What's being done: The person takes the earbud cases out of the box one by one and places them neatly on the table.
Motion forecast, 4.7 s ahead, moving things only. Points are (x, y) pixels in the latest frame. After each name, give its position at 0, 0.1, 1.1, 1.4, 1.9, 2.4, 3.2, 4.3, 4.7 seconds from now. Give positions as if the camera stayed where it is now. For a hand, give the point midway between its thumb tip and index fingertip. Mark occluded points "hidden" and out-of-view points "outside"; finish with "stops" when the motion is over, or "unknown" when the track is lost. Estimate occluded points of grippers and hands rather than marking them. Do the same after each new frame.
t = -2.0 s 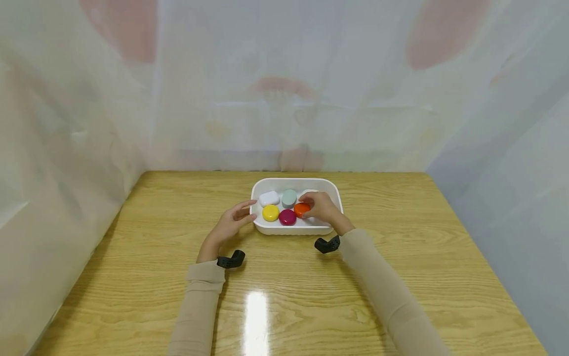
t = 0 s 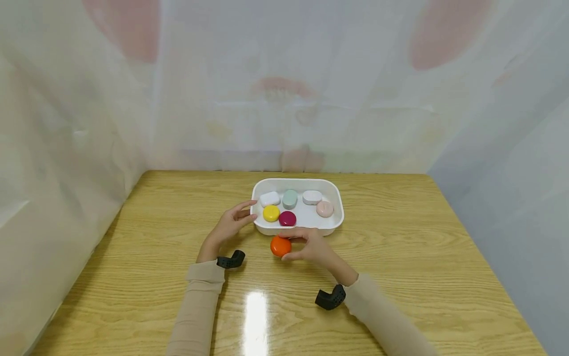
round orange earbud case: hidden (279, 248) (267, 249) stops

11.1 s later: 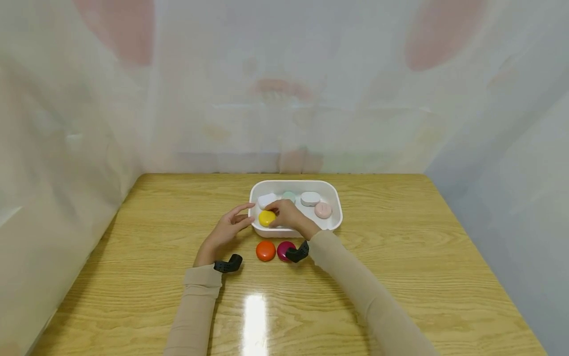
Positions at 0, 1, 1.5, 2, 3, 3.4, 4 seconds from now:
round yellow earbud case: (268, 219) (269, 209) (278, 211) (285, 216) (301, 233) (307, 240) (309, 248)
right hand: (264, 219) (267, 210) (277, 213) (284, 218) (299, 234) (306, 242) (308, 251)

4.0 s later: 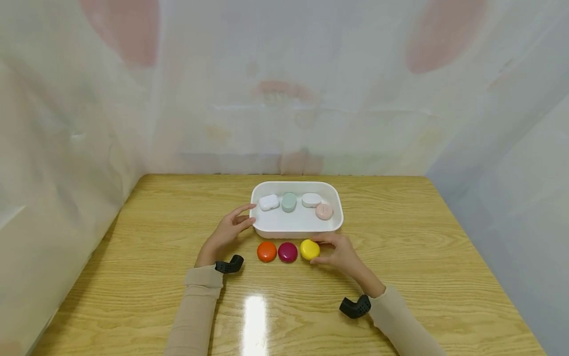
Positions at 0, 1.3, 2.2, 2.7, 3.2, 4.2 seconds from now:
right hand: (308, 252) (307, 254) (313, 245) (304, 231) (291, 217) (287, 199)

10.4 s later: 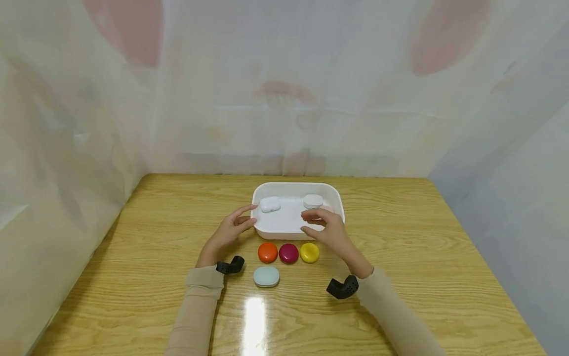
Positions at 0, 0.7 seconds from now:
right hand: (300, 224) (307, 204)

